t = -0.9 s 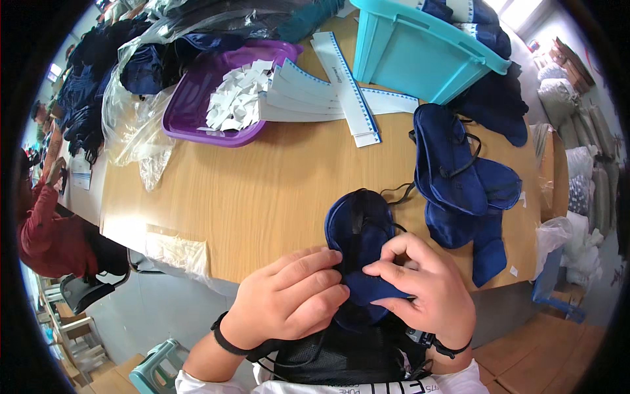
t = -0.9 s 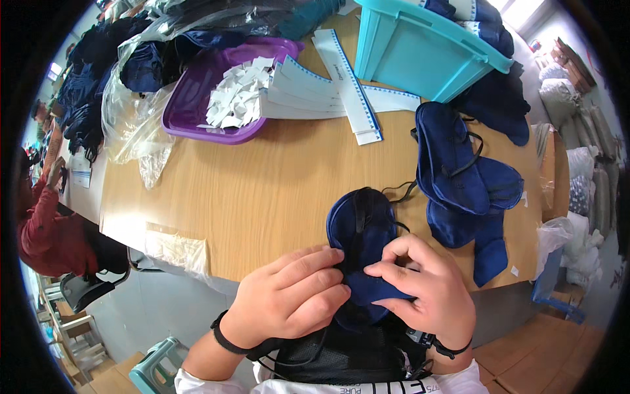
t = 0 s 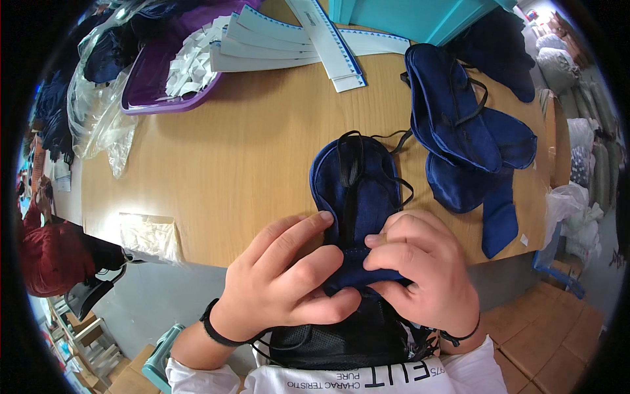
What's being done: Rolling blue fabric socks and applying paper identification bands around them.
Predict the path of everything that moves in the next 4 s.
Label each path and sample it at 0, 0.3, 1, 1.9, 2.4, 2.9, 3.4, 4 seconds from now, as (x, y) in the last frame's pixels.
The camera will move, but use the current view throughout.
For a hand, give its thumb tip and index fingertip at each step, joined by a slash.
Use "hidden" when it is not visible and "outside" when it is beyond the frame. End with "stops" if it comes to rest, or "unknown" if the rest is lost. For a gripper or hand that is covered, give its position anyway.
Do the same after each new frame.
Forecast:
navy blue satin eye mask with black strap: (356, 219) (359, 215) (370, 211) (367, 203) (373, 199) (402, 190) (403, 188) (376, 197)
left hand: (343, 283)/(356, 290) (346, 283)/(350, 295) (352, 262)/(352, 261) (367, 246)/(359, 227) (373, 236)/(358, 221) (394, 228)/(381, 203) (394, 213)/(380, 215) (363, 192)/(353, 199)
right hand: (371, 277)/(373, 255) (372, 274)/(380, 272) (374, 284)/(382, 256) (387, 240)/(383, 225) (402, 231)/(417, 195) (436, 220)/(425, 208) (435, 220)/(432, 214) (396, 224)/(403, 210)

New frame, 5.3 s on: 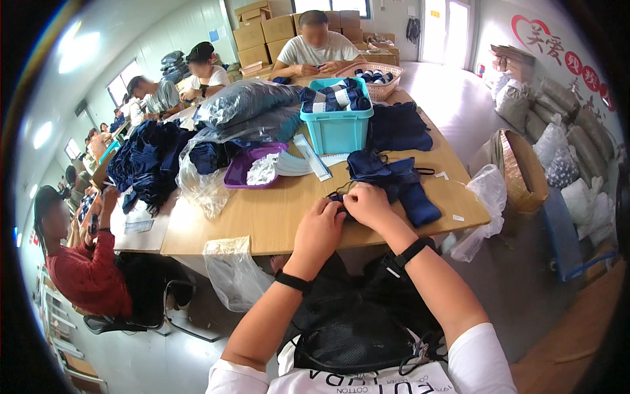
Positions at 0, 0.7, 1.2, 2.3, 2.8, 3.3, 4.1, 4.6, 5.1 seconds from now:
navy blue satin eye mask with black strap: (342, 205) (347, 213) (353, 210) (357, 208) (364, 205) (366, 203) (363, 209) (356, 208) (344, 208)
left hand: (341, 215)/(340, 206) (344, 219)/(340, 208) (348, 218)/(343, 205) (351, 216)/(343, 205) (362, 218)/(352, 208) (361, 215)/(351, 206) (357, 212)/(346, 203) (356, 214)/(348, 200) (349, 212)/(341, 203)
right hand: (347, 197)/(352, 201) (341, 199)/(338, 196) (358, 202)/(353, 202) (355, 203)/(357, 201) (357, 198)/(356, 197) (361, 193)/(360, 192) (364, 216)/(358, 202) (362, 218)/(363, 200) (349, 219)/(352, 196)

